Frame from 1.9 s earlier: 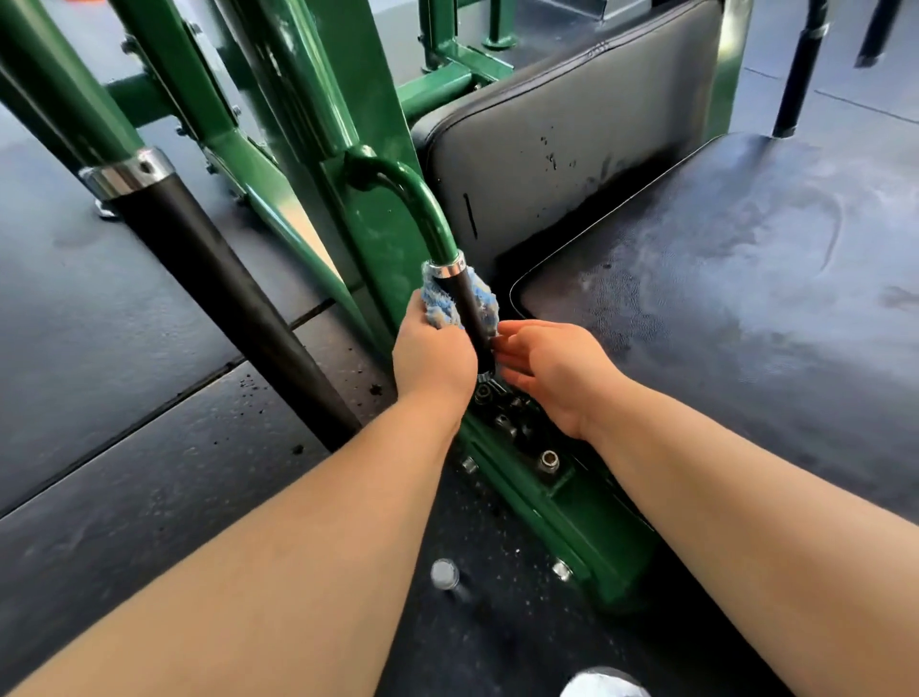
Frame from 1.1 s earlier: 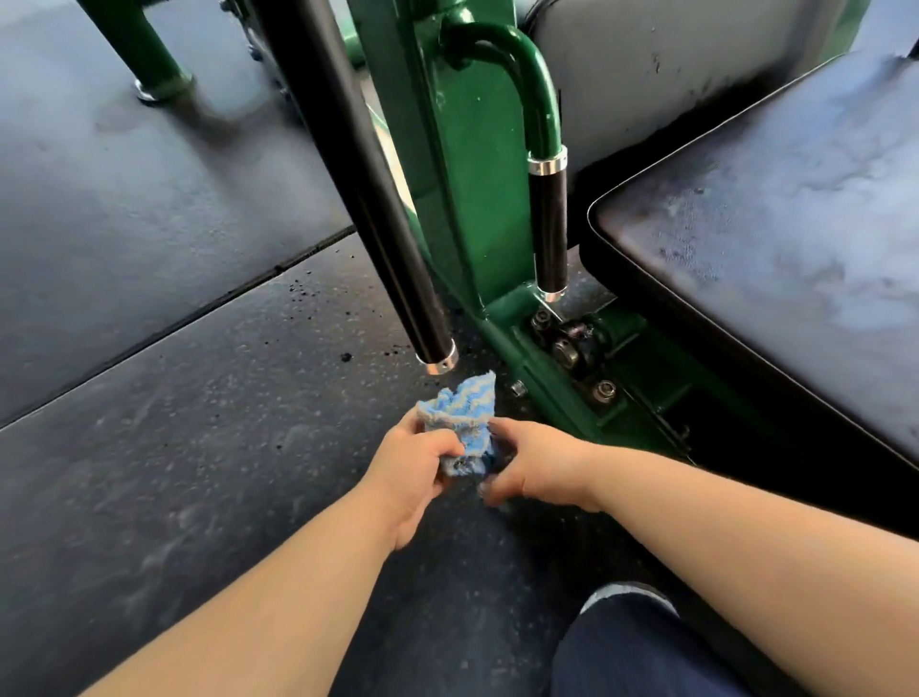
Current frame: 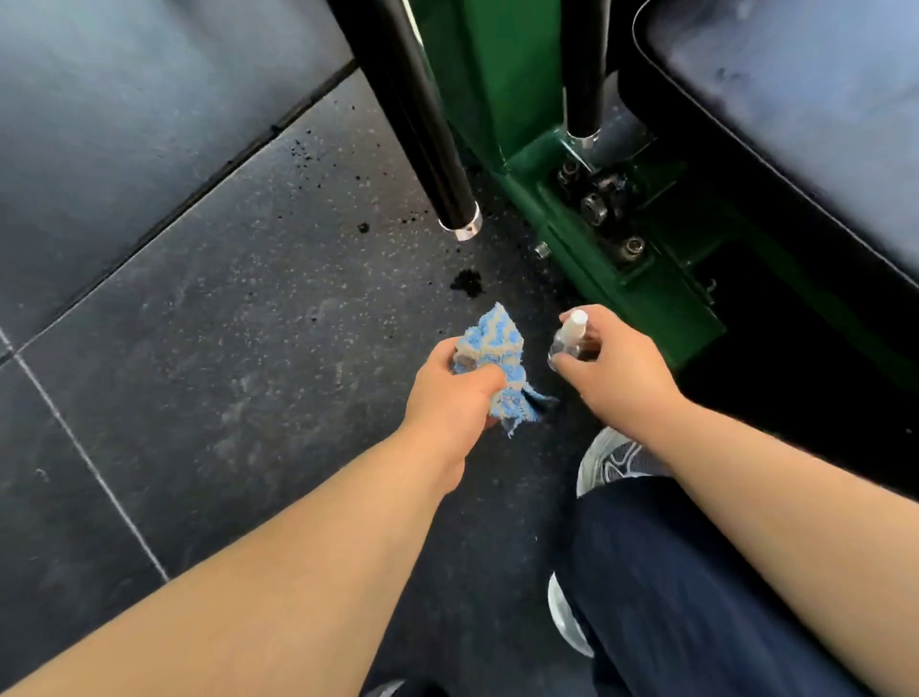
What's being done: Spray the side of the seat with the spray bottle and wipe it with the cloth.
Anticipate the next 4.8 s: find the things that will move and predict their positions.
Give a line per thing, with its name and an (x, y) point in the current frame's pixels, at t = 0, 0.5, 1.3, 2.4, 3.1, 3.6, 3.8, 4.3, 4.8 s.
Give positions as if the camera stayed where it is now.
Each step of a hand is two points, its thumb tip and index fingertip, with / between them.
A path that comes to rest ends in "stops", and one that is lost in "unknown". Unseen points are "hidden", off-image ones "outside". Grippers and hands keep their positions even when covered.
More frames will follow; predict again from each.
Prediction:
blue and white striped cloth: (497, 366) (566, 509) (600, 306) (614, 207) (861, 326) outside outside outside outside
small clear spray bottle: (569, 339) (694, 503) (687, 309) (730, 214) outside outside outside outside outside
left hand: (499, 381)/(498, 350) (576, 523)/(574, 474) (593, 325)/(608, 301) (592, 229)/(604, 197) (845, 339)/(879, 318) outside outside outside outside
right hand: (557, 358)/(562, 330) (669, 496)/(686, 478) (643, 319)/(659, 288) (715, 179)/(707, 256) outside outside outside outside outside

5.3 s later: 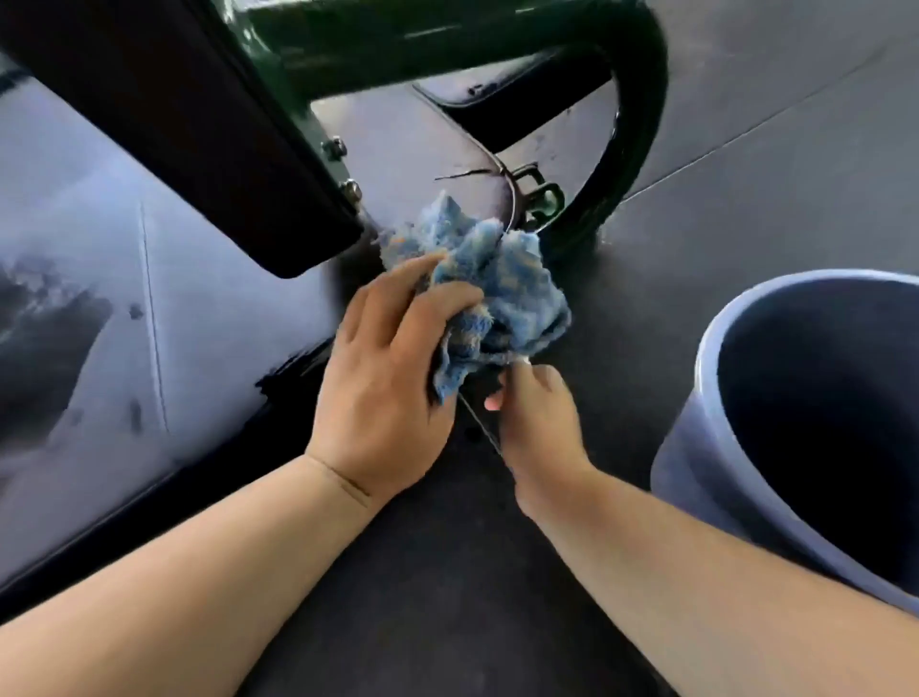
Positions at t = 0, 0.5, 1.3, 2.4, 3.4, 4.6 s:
blue and white striped cloth: (485, 287) (392, 458) (524, 185) (501, 158) (549, 179) (470, 360)
small clear spray bottle: (517, 371) (470, 515) stops
left hand: (450, 354)/(461, 290) (367, 507)/(375, 444) (462, 212)/(458, 160) (468, 223)/(463, 171) (448, 227)/(467, 176) (423, 431)/(430, 293)
right hand: (502, 364)/(490, 385) (450, 538)/(450, 487) (530, 196)/(502, 197) (501, 162)/(493, 163) (521, 202)/(504, 208) (435, 365)/(435, 331)

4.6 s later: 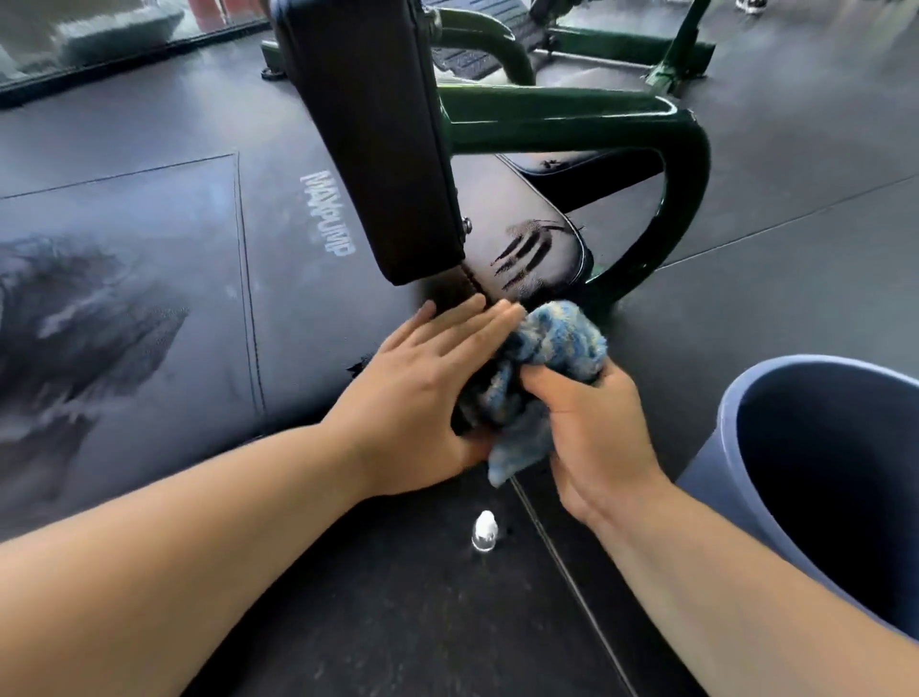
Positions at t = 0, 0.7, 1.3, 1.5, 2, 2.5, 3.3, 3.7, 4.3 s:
blue and white striped cloth: (543, 366) (576, 350) (582, 311) (552, 319) (539, 327) (532, 388) (524, 344) (510, 351) (400, 406)
left hand: (499, 418)/(525, 305) (515, 360)/(550, 332) (430, 329)/(455, 310) (423, 328)/(453, 308) (414, 336)/(452, 307) (492, 439)/(537, 349) (425, 379)/(468, 317) (388, 362)/(418, 329) (358, 369)/(401, 339)
right hand: (514, 365)/(515, 339) (552, 330)/(554, 320) (550, 331)/(581, 314) (539, 337)/(546, 323) (529, 357)/(530, 339) (507, 397)/(493, 356) (505, 351)/(511, 333) (502, 357)/(502, 339) (406, 415)/(399, 402)

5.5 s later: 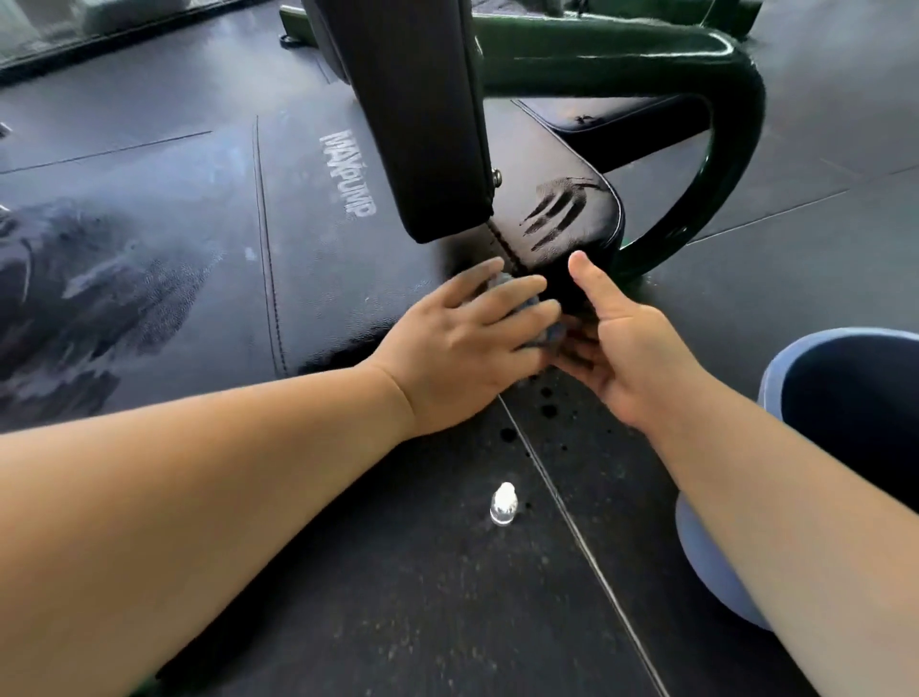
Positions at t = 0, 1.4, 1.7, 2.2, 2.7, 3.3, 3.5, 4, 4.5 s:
blue and white striped cloth: (526, 313) (409, 327) (282, 385) (218, 423) (222, 419) (152, 449) outside (15, 510) outside
left hand: (506, 341)/(511, 347) (418, 388)/(425, 390) (296, 434)/(303, 440) (203, 470)/(224, 472) (211, 466)/(241, 460) (144, 503)/(196, 488) outside/(14, 580) (5, 568)/(74, 533) outside
right hand: (568, 257)/(546, 292) (510, 283)/(470, 335) (451, 301)/(413, 369) (411, 323)/(386, 390) (342, 369)/(334, 430) (274, 367)/(296, 434) (252, 392)/(278, 459) (177, 427)/(206, 508) (14, 460)/outside

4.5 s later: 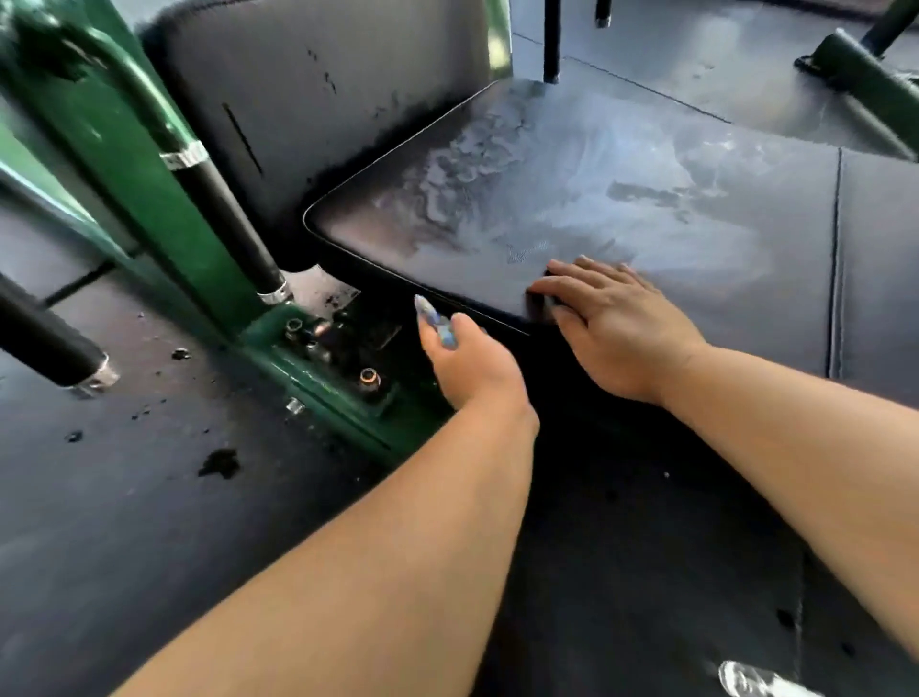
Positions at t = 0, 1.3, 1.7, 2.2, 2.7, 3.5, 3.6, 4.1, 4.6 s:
blue and white striped cloth: (437, 322) (357, 253) (287, 196) (326, 165) (322, 186) (424, 320) (330, 267) (416, 314) (586, 397)
left hand: (445, 326)/(421, 309) (373, 264)/(334, 243) (291, 209)/(275, 212) (305, 178)/(302, 186) (300, 182)/(299, 199) (432, 330)/(436, 323) (365, 291)/(366, 283) (449, 341)/(437, 309) (585, 429)/(602, 410)
right hand: (559, 306)/(530, 284) (412, 247)/(381, 221) (408, 244)/(376, 218) (406, 244)/(387, 211) (404, 244)/(384, 211) (444, 236)/(419, 225) (478, 245)/(448, 233) (546, 338)/(520, 309) (607, 418)/(578, 409)

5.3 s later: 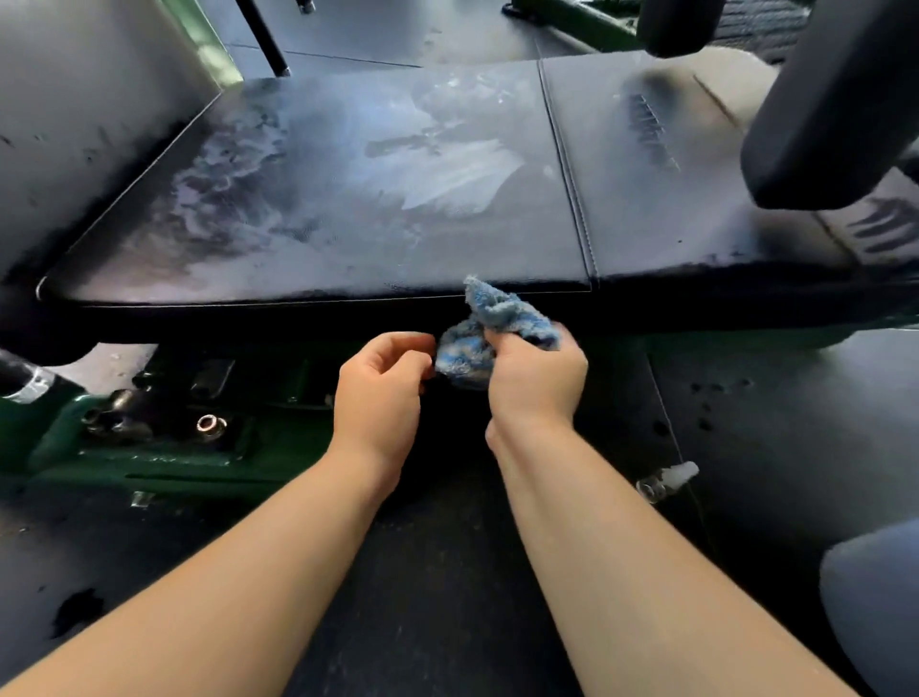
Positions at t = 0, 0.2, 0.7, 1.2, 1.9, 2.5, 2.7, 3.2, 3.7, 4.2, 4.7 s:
blue and white striped cloth: (491, 333) (625, 309) (502, 335) (470, 425) (487, 444) (568, 472) (614, 481) (643, 493) (627, 480) (589, 463) (547, 434)
left hand: (421, 358)/(438, 340) (447, 365)/(473, 358) (481, 319)/(495, 320) (439, 441)/(457, 430) (404, 457)/(410, 440) (507, 496)/(496, 430) (530, 474)/(524, 426) (570, 416)/(562, 419) (614, 457)/(633, 437) (567, 452)/(582, 427) (578, 437)/(554, 401)
right hand: (491, 334)/(506, 328) (626, 298)/(650, 297) (518, 325)/(509, 289) (527, 351)/(498, 359) (528, 420)/(497, 400) (656, 457)/(624, 406) (685, 427)/(662, 407) (710, 509)/(724, 519) (704, 442)/(655, 475) (663, 461)/(647, 461) (584, 417)/(580, 405)

